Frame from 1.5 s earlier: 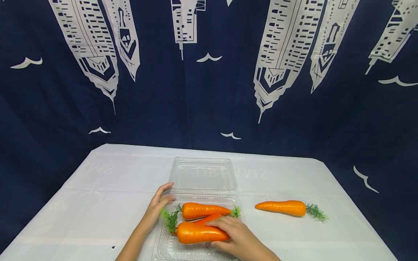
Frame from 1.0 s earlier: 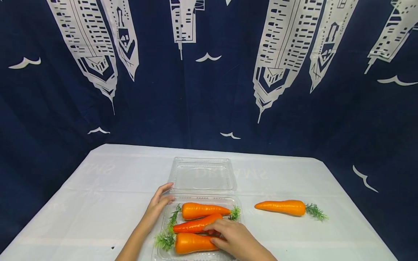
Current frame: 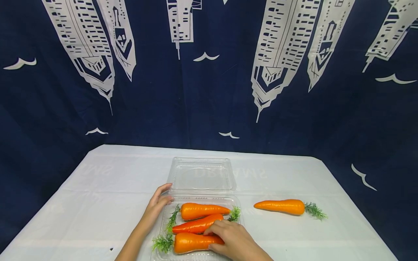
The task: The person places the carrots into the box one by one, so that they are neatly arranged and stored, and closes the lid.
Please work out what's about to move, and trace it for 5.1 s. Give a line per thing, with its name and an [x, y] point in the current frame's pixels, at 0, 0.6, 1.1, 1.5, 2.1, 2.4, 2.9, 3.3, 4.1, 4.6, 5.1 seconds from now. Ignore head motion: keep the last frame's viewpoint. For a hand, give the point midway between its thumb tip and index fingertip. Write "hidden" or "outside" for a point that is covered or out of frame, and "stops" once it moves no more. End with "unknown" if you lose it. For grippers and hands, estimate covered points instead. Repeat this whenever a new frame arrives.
right hand: [211, 242] [210, 237] [217, 227] [226, 219] [241, 208] [248, 203] [258, 199] [269, 196] [290, 195] [288, 199] [288, 203]

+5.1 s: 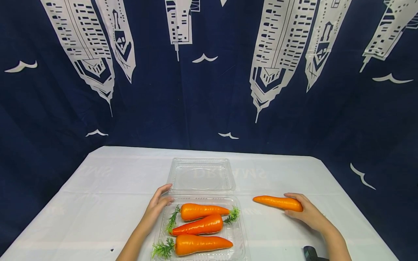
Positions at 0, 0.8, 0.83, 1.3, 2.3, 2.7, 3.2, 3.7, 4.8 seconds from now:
long orange carrot: [280, 203] [280, 202] [280, 202] [279, 201] [276, 194] [271, 193] [263, 194] [251, 199] [212, 229]
right hand: [288, 203] [288, 205] [288, 205] [288, 203] [286, 196] [282, 194] [274, 196] [263, 201] [228, 229]

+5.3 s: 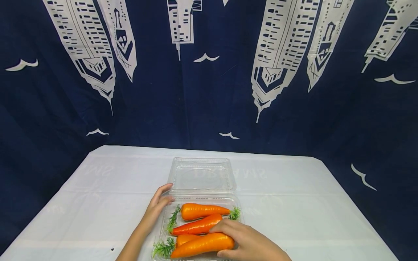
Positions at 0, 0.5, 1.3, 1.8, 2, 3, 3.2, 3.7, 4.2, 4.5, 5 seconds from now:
long orange carrot: [205, 244] [200, 247] [192, 245] [192, 246] [193, 247] [198, 253] stops
right hand: [217, 244] [210, 246] [203, 245] [203, 246] [204, 247] [208, 250] [208, 251] [212, 248] [244, 236] [243, 238] [238, 228]

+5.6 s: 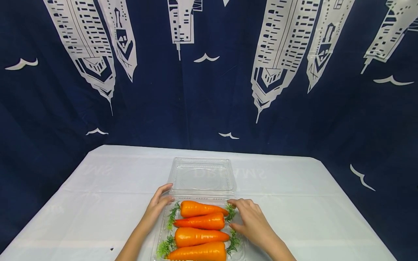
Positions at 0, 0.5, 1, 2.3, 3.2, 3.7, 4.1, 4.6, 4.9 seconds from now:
clear plastic box's hinged lid: [202, 175] [202, 175] [202, 174] [202, 167] [203, 170] [202, 194] [203, 203] [202, 218] [201, 225]
left hand: [176, 189] [175, 188] [173, 187] [174, 188] [172, 190] [166, 190] [168, 192] [169, 197] [170, 196]
right hand: [233, 214] [232, 211] [240, 196] stops

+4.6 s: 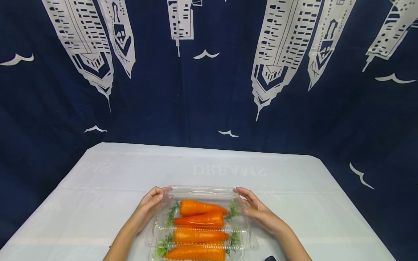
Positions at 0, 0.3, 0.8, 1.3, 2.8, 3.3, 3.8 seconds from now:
clear plastic box's hinged lid: [201, 216] [200, 223] stops
left hand: [168, 196] [170, 194] [169, 201] [162, 215] [159, 248] unknown
right hand: [244, 198] [244, 202] [245, 212] [248, 229] unknown

